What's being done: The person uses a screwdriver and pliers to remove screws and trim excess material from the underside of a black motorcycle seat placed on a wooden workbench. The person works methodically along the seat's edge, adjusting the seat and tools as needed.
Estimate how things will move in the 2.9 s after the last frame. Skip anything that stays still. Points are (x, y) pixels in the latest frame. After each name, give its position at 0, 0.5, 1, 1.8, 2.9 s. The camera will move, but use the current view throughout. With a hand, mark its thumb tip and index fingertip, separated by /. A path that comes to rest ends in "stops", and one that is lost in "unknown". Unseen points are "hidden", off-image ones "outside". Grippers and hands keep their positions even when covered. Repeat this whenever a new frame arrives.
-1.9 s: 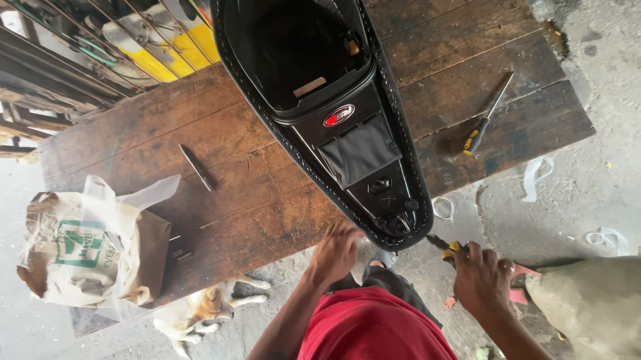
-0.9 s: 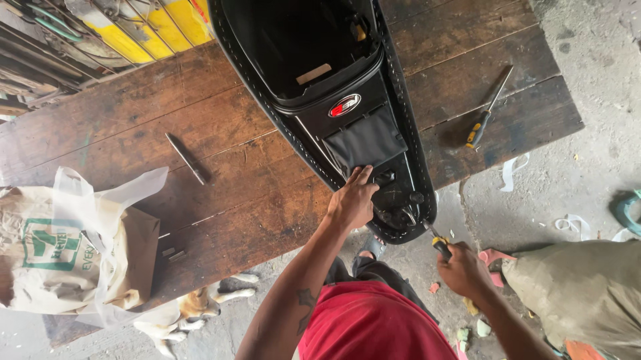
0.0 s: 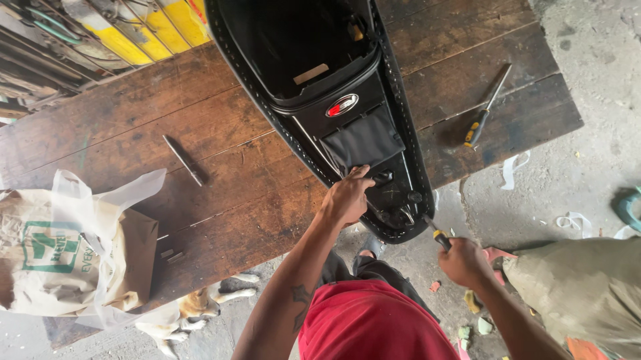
pliers with yellow and black handles: (440, 236) (454, 224) (450, 228) (438, 237) (433, 240)
right hand: (444, 252)/(448, 249) (469, 248)/(468, 227) (462, 252)/(461, 237) (453, 256)/(455, 245) (450, 256)/(445, 245)

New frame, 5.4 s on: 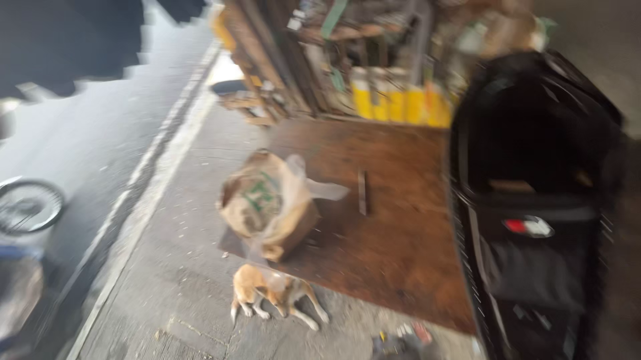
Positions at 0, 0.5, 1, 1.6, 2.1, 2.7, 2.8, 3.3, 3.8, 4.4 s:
left hand: outside/(544, 348) outside outside outside (471, 333)/(454, 343) (474, 332)/(467, 334) (468, 339)/(472, 336) (476, 334)/(466, 334) (469, 334)/(462, 339) (471, 335)/(462, 339)

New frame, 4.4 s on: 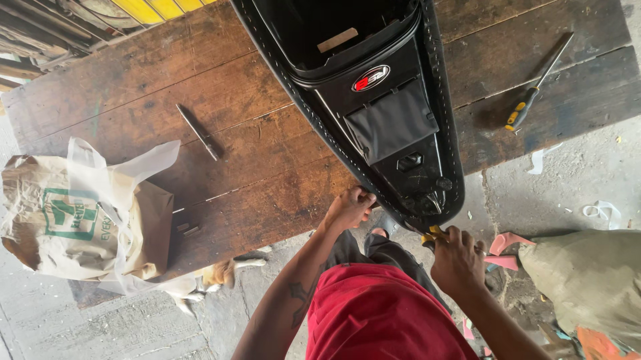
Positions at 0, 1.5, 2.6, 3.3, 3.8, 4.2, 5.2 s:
pliers with yellow and black handles: (432, 236) (425, 243) (409, 241) (412, 239) (412, 238) (408, 241) (403, 234)
right hand: (440, 251)/(440, 238) (431, 264)/(432, 246) (406, 263)/(403, 269) (409, 256)/(412, 249) (408, 261)/(417, 243) (404, 251)/(405, 258) (402, 250)/(407, 246)

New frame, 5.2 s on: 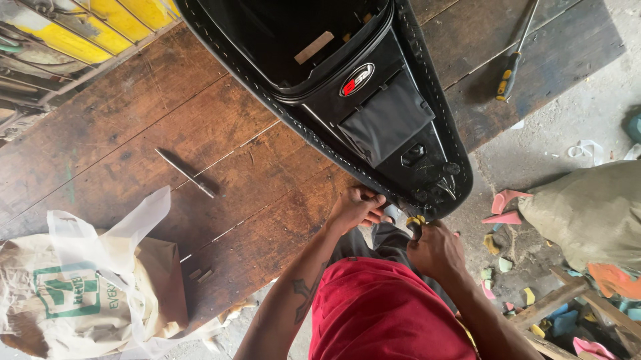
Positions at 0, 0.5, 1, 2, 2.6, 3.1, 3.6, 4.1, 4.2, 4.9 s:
black motorcycle seat: (344, 67) (342, 68) (345, 68) (346, 70) (345, 70) (342, 75) (342, 75) (342, 75) (342, 75) (369, 81)
pliers with yellow and black handles: (415, 223) (421, 216) (414, 222) (423, 220) (414, 223) (503, 258) (521, 245) (523, 212) (514, 198) (483, 183)
left hand: (382, 197)/(381, 202) (382, 197)/(379, 203) (385, 197)/(384, 205) (386, 197)/(385, 204) (385, 199)/(383, 205) (438, 245)/(425, 213) (437, 223)/(419, 204) (437, 237)/(445, 201) (438, 233)/(449, 199) (446, 224)/(463, 195)
right hand: (418, 239)/(422, 233) (423, 243)/(429, 229) (418, 236)/(420, 227) (423, 236)/(428, 239) (418, 240)/(409, 235) (494, 279)/(485, 268) (522, 266)/(512, 259) (521, 230)/(514, 225) (511, 214)/(505, 209) (500, 210)/(503, 183)

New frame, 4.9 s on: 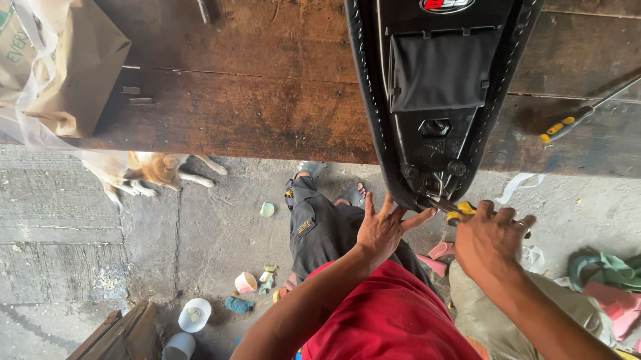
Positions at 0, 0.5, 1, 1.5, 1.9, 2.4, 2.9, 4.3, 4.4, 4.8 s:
black motorcycle seat: (443, 35) (447, 34) (445, 39) (444, 42) (442, 40) outside outside (435, 28) (416, 31) (401, 36)
pliers with yellow and black handles: (459, 212) (460, 220) (457, 220) (456, 222) (467, 225) (468, 296) hidden (399, 249) (402, 239) (405, 228)
left hand: (400, 227)/(435, 210) (404, 231)/(438, 212) (405, 231)/(439, 212) (404, 231)/(438, 212) (400, 234)/(436, 210) (432, 245)/(430, 196) outside (372, 53)/(370, 10) (407, 54)/outside (391, 62)/outside
right hand: (454, 243)/(475, 223) (465, 252)/(479, 237) (459, 252)/(474, 239) (461, 253)/(475, 243) (460, 244)/(473, 255) (457, 312)/(453, 307) (442, 259)/(440, 253) (389, 277)/(401, 259) (394, 264)/(402, 249) (400, 252)/(404, 237)

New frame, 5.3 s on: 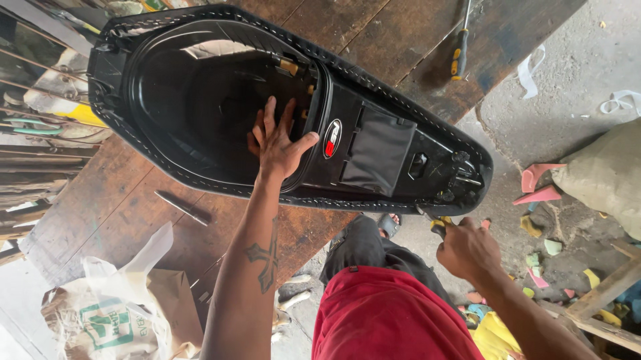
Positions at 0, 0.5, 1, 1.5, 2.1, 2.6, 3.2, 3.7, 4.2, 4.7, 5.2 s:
pliers with yellow and black handles: (440, 224) (443, 215) (433, 226) (436, 216) (433, 222) (421, 221) (419, 216) (416, 216) (414, 221) (408, 217) (404, 213)
right hand: (450, 244)/(452, 234) (455, 235)/(450, 221) (439, 239)/(445, 243) (448, 238)/(446, 226) (439, 238)/(443, 236) (435, 242)/(431, 231) (433, 234)/(431, 222) (429, 240)/(427, 224) (411, 243)/(413, 250) (420, 239)/(424, 233) (419, 234)/(419, 220)

